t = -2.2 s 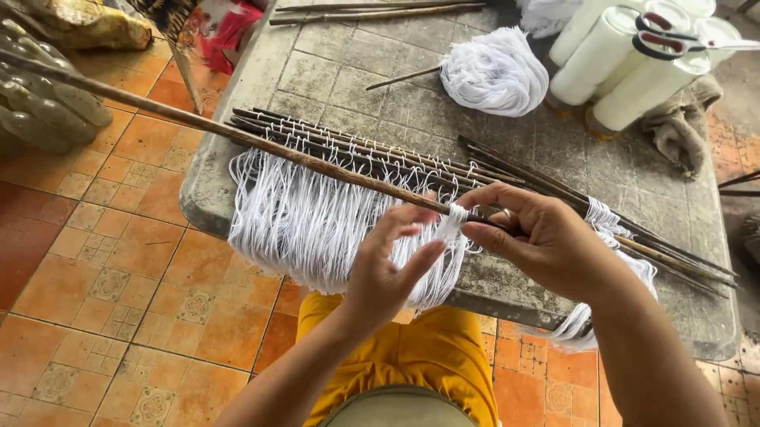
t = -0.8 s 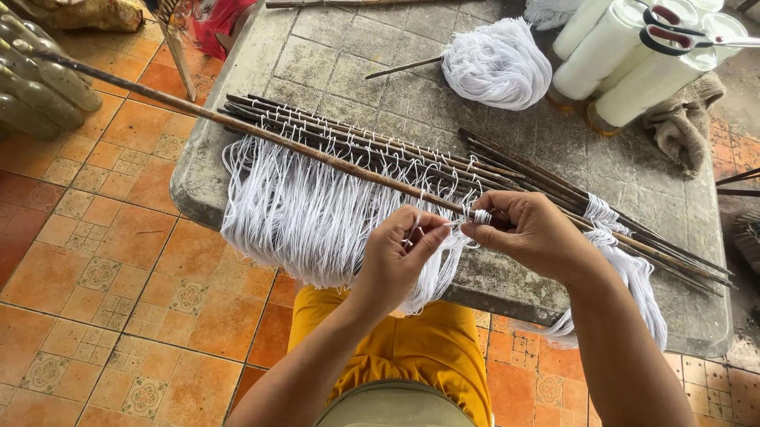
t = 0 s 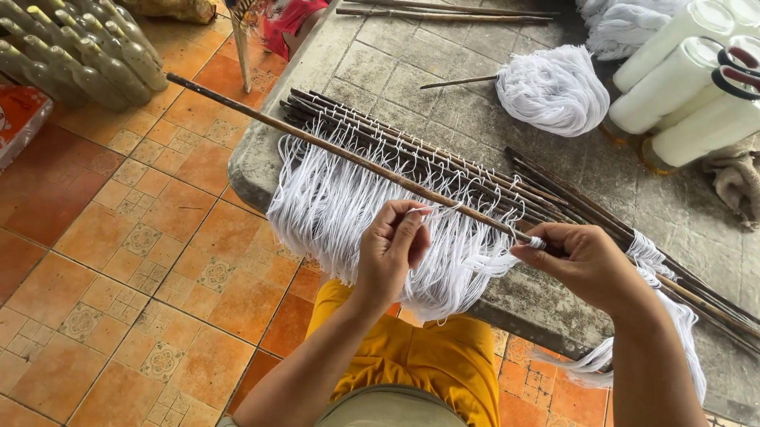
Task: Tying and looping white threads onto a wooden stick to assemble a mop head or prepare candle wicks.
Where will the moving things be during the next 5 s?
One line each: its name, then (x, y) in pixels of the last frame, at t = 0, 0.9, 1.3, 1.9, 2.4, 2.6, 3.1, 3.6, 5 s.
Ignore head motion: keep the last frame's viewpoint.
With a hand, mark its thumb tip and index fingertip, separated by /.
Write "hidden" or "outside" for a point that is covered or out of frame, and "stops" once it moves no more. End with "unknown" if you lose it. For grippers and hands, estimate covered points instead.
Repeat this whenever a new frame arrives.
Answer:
long brown wooden stick: (362, 163) (369, 175) (387, 192) (441, 204) (439, 191) (402, 158) (362, 134) (380, 156) (367, 191)
bunch of white looped threads: (481, 255) (479, 260) (480, 268) (473, 288) (469, 290) (477, 281) (481, 265) (444, 290) (441, 283)
left hand: (417, 220)/(427, 224) (423, 221)/(381, 162) (370, 200)/(370, 165) (274, 174)/(275, 132) (274, 187)/(279, 171) (350, 214)/(361, 207) (491, 250)/(490, 250) (381, 193)/(397, 207) (398, 238)/(353, 161)
right hand: (516, 257)/(517, 261) (521, 261)/(520, 264) (537, 273)/(531, 272) (574, 286)/(565, 281) (569, 283)/(563, 264) (542, 265)/(537, 258) (514, 250)/(516, 246) (517, 253)/(519, 255) (510, 267)/(507, 259)

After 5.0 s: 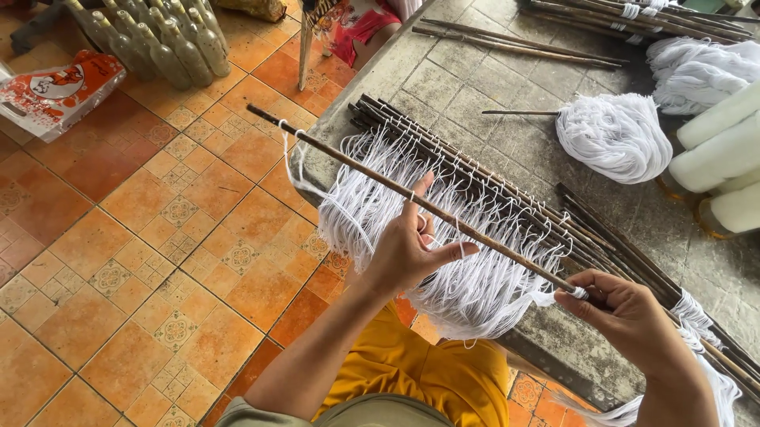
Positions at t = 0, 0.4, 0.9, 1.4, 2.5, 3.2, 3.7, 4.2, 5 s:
long brown wooden stick: (425, 204) (438, 201) (461, 212) (473, 220) (430, 144) (442, 178) (424, 144) (432, 161) (412, 141)
bunch of white looped threads: (493, 306) (505, 307) (506, 313) (507, 312) (527, 284) (492, 291) (515, 277) (477, 270) (445, 269)
left hand: (469, 254)/(428, 173) (486, 246)/(458, 232) (402, 187)/(417, 178) (356, 172)/(373, 181) (535, 264)/(534, 266) (350, 145)/(363, 150) (545, 286)/(549, 256) (420, 182)/(429, 183) (540, 277)/(542, 275)
right hand: (561, 303)/(558, 295) (576, 306)/(574, 297) (591, 314)/(588, 305) (600, 322)/(595, 309) (570, 280)/(569, 276) (575, 293)/(573, 294) (566, 281)/(558, 274) (567, 286)/(563, 282) (561, 287)/(553, 272)

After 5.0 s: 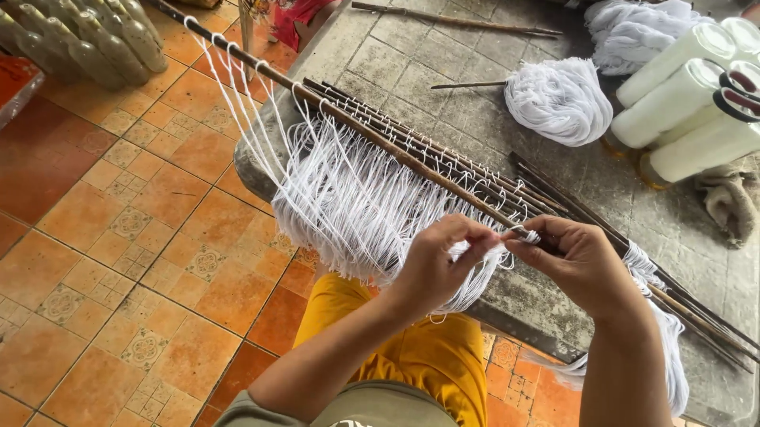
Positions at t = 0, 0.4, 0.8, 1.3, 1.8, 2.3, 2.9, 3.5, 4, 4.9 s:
long brown wooden stick: (350, 121) (366, 142) (386, 140) (439, 103) (396, 118) (414, 164) (422, 171) (423, 177) (415, 176) (324, 137)
bunch of white looped threads: (398, 249) (424, 254) (422, 234) (436, 244) (422, 248) (414, 252) (414, 250) (406, 249) (416, 253) (358, 228)
left hand: (489, 245)/(491, 243) (396, 187)/(408, 187) (316, 167)/(309, 155) (423, 245)/(413, 270) (373, 169)/(352, 138) (310, 180)/(310, 165) (352, 187)/(324, 150) (314, 164)/(316, 164) (390, 212)/(383, 194) (459, 249)/(471, 243)
right hand: (511, 253)/(503, 239) (512, 254)/(509, 251) (520, 253)/(522, 255) (561, 236)/(562, 219) (574, 257)/(574, 238) (578, 282)/(572, 273) (569, 277)/(565, 270) (565, 281)/(560, 272) (557, 277)/(550, 268) (492, 250)/(490, 249)

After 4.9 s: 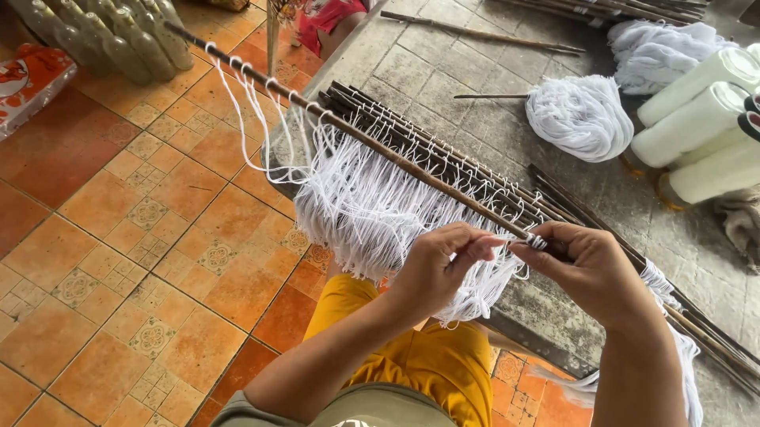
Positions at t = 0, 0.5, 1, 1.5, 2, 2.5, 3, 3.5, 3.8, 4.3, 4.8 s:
long brown wooden stick: (359, 135) (388, 140) (374, 148) (377, 165) (381, 171) (387, 166) (407, 128) (375, 123) (374, 136) (375, 150) (371, 123)
bunch of white looped threads: (386, 225) (421, 246) (419, 248) (410, 250) (393, 237) (396, 237) (394, 226) (389, 223) (396, 235) (391, 233) (378, 221)
left hand: (486, 251)/(498, 246) (425, 212)/(435, 193) (439, 221)/(421, 174) (425, 229)/(383, 162) (347, 190)/(367, 145) (347, 199)/(364, 161) (364, 377)/(352, 376) (483, 240)/(488, 237) (395, 186)/(409, 181) (352, 175)/(366, 165) (496, 266)/(496, 229)
right hand: (517, 254)/(515, 254) (521, 252)/(529, 261) (513, 250)/(513, 253) (508, 258)/(508, 261) (523, 269)/(519, 263) (534, 273)/(530, 247) (532, 243)/(530, 242) (526, 250)/(530, 247) (525, 254)/(530, 252) (522, 258)/(524, 242) (511, 240)/(515, 239)

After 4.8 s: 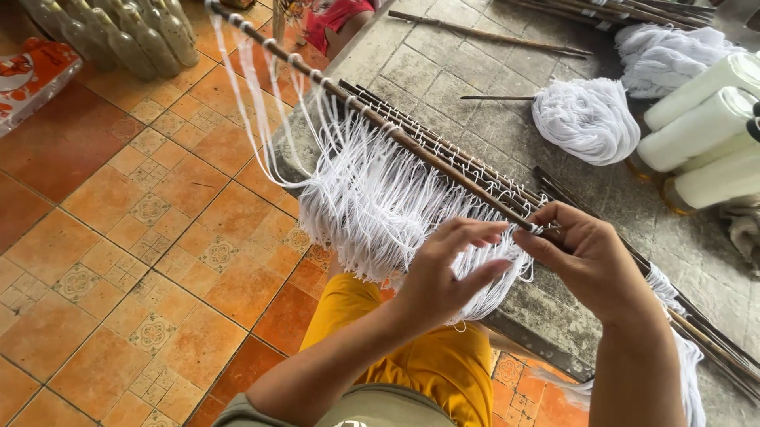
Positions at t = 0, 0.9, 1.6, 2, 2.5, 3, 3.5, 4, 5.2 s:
long brown wooden stick: (380, 121) (368, 120) (380, 141) (376, 139) (368, 149) (383, 134) (393, 124) (382, 119) (383, 126)
bunch of white looped threads: (386, 219) (388, 220) (408, 236) (414, 237) (381, 219) (421, 236) (410, 217) (383, 214) (410, 231)
left hand: (504, 267)/(505, 230) (485, 250)/(482, 231) (394, 193)/(398, 187) (441, 214)/(435, 210) (458, 220)/(458, 218) (433, 203)/(443, 197) (434, 218)/(435, 208) (493, 248)/(489, 216) (431, 203)/(422, 167)
right hand: (519, 240)/(523, 240) (504, 248)/(505, 246) (518, 256)/(519, 254) (513, 256)/(514, 253) (513, 259)/(514, 255) (517, 253)/(519, 250) (526, 250)/(532, 228) (511, 246)/(512, 232) (558, 230)/(554, 261)

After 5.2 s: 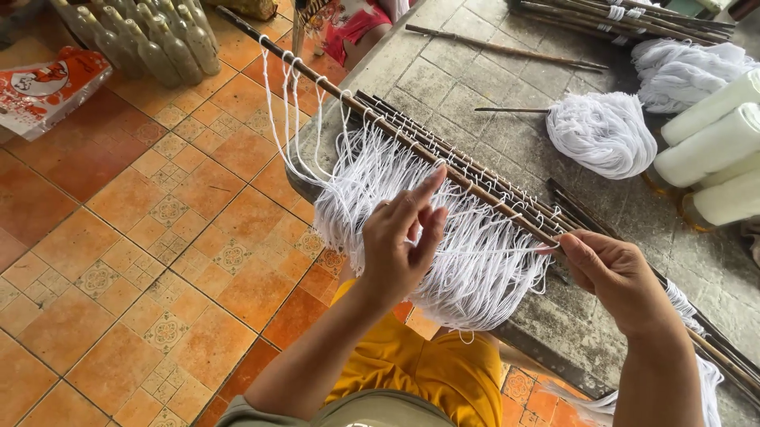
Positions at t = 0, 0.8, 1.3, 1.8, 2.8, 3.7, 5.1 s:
long brown wooden stick: (398, 135) (395, 140) (401, 140) (435, 132) (485, 181) (489, 194) (456, 212)
bunch of white looped threads: (422, 237) (425, 236) (426, 235) (415, 219) (436, 262) (448, 264) (436, 273)
left hand: (443, 211)/(435, 175) (438, 207)/(439, 181) (452, 217)/(447, 184) (561, 308)/(576, 249) (372, 152)/(362, 111) (434, 201)/(436, 162) (446, 203)/(468, 189)
right hand: (569, 241)/(565, 271) (569, 245)/(541, 256) (575, 241)/(587, 278) (663, 263)/(624, 265) (660, 289)/(632, 298) (653, 293)/(623, 297) (656, 325)/(620, 316)

